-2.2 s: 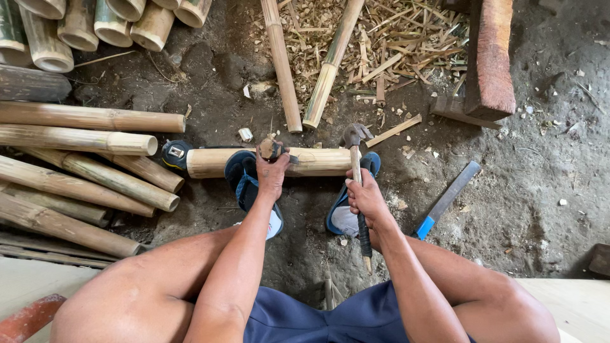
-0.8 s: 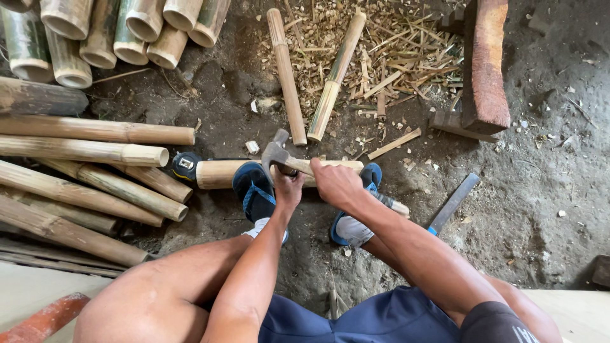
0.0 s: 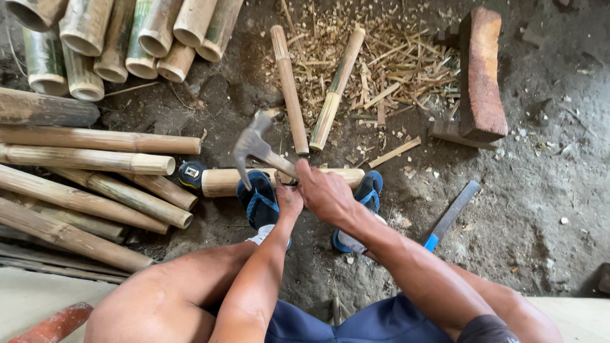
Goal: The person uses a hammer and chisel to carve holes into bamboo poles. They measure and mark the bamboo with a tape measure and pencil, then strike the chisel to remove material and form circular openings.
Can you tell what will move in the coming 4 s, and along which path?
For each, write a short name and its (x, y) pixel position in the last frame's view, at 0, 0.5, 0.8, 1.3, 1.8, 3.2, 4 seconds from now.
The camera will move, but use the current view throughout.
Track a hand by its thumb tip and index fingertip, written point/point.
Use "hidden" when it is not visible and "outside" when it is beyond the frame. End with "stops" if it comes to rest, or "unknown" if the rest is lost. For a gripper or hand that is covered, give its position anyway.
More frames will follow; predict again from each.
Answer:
claw hammer with wooden handle: (286, 167) (288, 148) (311, 175) (320, 174) (360, 197) (371, 196) (425, 179)
chisel with wooden handle: (290, 182) (289, 180) (289, 181) (276, 168) (261, 153) (339, 173) (340, 177)
left hand: (304, 181)/(288, 169) (304, 182)/(295, 173) (305, 184)/(294, 173) (304, 180)/(292, 168) (275, 150)/(256, 150) (342, 190)/(350, 174) (336, 191)/(345, 177)
right hand: (306, 182)/(309, 176) (311, 173)/(315, 159) (322, 183)/(322, 174) (331, 190)/(335, 181) (355, 208)/(354, 205) (363, 207)/(366, 203) (406, 188)/(410, 183)

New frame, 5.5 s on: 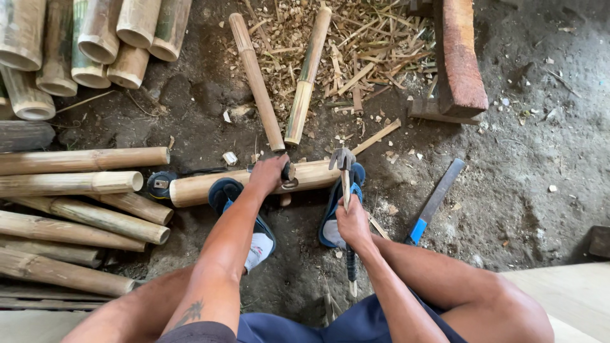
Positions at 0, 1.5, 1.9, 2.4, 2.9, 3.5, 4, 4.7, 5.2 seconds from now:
claw hammer with wooden handle: (346, 195) (318, 152) (319, 165) (317, 169) (339, 176) (319, 166) (315, 161) (330, 187) (331, 185)
chisel with wooden handle: (287, 171) (287, 152) (288, 158) (308, 181) (288, 150) (286, 164) (285, 168) (290, 176) (281, 159)
left hand: (283, 176)/(285, 166) (297, 161)/(292, 138) (296, 164)/(293, 143) (309, 171)/(311, 176) (297, 160)/(289, 137) (296, 172)/(292, 155) (298, 178)/(291, 157) (298, 183)/(291, 163) (297, 165)/(284, 149)
right hand: (341, 207)/(343, 202) (325, 166)/(328, 159) (322, 175)/(327, 167) (322, 185)/(327, 179) (334, 186)/(337, 179) (324, 180)/(327, 175) (320, 182)/(324, 177) (327, 200)/(331, 193) (328, 198)/(330, 191)

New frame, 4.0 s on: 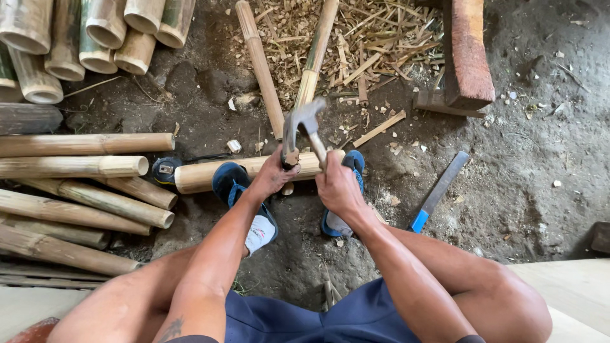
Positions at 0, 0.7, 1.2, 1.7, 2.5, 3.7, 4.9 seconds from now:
claw hammer with wooden handle: (320, 152) (334, 178) (334, 177) (312, 164) (315, 150) (337, 149) (317, 157)
chisel with wooden handle: (290, 159) (294, 168) (286, 150) (286, 159) (287, 160) (286, 134) (295, 154)
left hand: (302, 169)/(295, 149) (302, 175)/(296, 154) (301, 157)/(289, 140) (301, 161)/(287, 142) (301, 164)/(287, 149) (299, 135)/(288, 121) (309, 154)/(297, 139)
right hand: (324, 173)/(328, 168) (330, 191)/(334, 185) (331, 189)/(334, 183) (322, 181)/(326, 174) (316, 169)/(323, 161) (334, 158)/(337, 152) (324, 166)/(330, 156)

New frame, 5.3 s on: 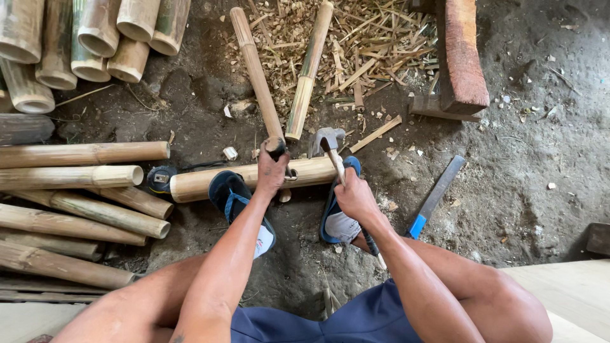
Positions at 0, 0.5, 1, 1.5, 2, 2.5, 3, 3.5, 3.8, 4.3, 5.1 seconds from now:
claw hammer with wooden handle: (340, 171) (340, 163) (319, 157) (318, 162) (337, 183) (340, 178) (327, 177) (328, 162) (326, 181) (342, 184) (336, 173)
chisel with wooden handle: (276, 152) (286, 156) (292, 165) (292, 169) (276, 153) (291, 158) (295, 164) (295, 166) (297, 176) (290, 155) (298, 164)
left hand: (286, 154)/(276, 141) (297, 161)/(288, 149) (305, 171)/(298, 159) (303, 178)/(298, 166) (290, 152)/(277, 137) (303, 167)/(299, 148) (307, 172)/(302, 148) (308, 175)/(300, 155) (306, 181)/(298, 162) (300, 159)/(293, 144) (308, 173)/(308, 155)
right hand: (342, 184)/(345, 180) (340, 177)/(344, 172) (331, 179)/(334, 177) (327, 188)/(334, 183) (336, 194)/(341, 189) (340, 193)/(342, 187) (334, 192)/(338, 184) (334, 184)/(339, 178) (330, 198)/(337, 192) (341, 199)/(343, 193) (338, 191)/(343, 186)

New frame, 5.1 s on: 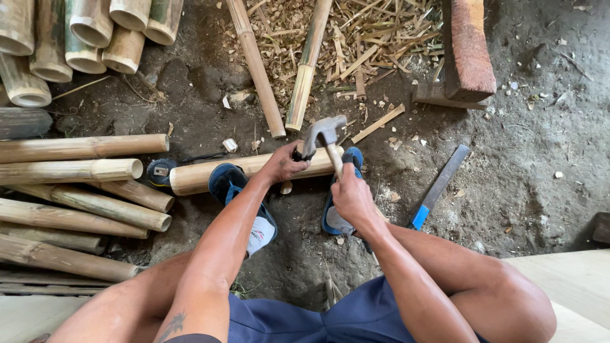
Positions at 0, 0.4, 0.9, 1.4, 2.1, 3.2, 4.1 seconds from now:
claw hammer with wooden handle: (337, 164) (331, 159) (325, 170) (338, 165) (334, 163) (316, 152) (336, 157)
chisel with wooden handle: (299, 154) (302, 152) (300, 160) (288, 152) (279, 149) (291, 160) (289, 146)
left hand: (309, 164)/(309, 145) (309, 163)/(309, 148) (306, 171)/(306, 157) (302, 151)/(285, 139) (295, 155)/(284, 141) (305, 165)/(299, 154) (305, 151)/(294, 135)
right hand: (339, 183)/(344, 177) (337, 178)/(342, 172) (329, 185)/(337, 178) (337, 182)/(343, 176) (334, 178)/(338, 172) (323, 175)/(328, 167) (336, 174)/(341, 167)

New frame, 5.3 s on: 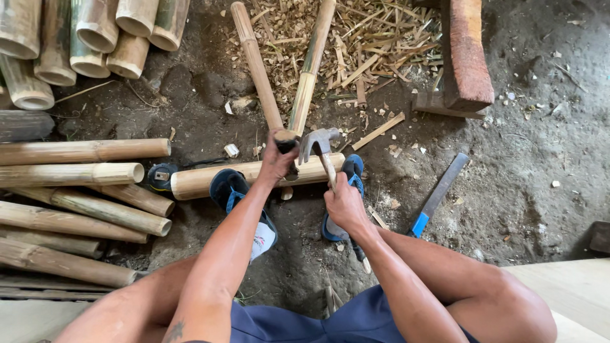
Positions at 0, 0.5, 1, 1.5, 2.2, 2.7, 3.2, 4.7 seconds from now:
claw hammer with wooden handle: (331, 174) (316, 167) (318, 172) (333, 184) (345, 198) (330, 213) (316, 208) (314, 205)
chisel with wooden handle: (285, 145) (293, 158) (291, 166) (306, 167) (308, 190) (301, 186) hidden hidden
left hand: (301, 147)/(286, 132) (303, 164)/(298, 146) (300, 175)/(297, 158) (311, 169)/(302, 152) (308, 203)/(316, 184) (308, 201)/(308, 177) (306, 199)/(306, 174) (298, 198)/(304, 174)
right hand: (331, 190)/(335, 183) (323, 185)/(329, 174) (323, 191)/(330, 185) (328, 195)/(338, 192) (338, 201)/(343, 206) (330, 222)/(323, 221) (316, 213)/(316, 216) (313, 208)/(314, 211)

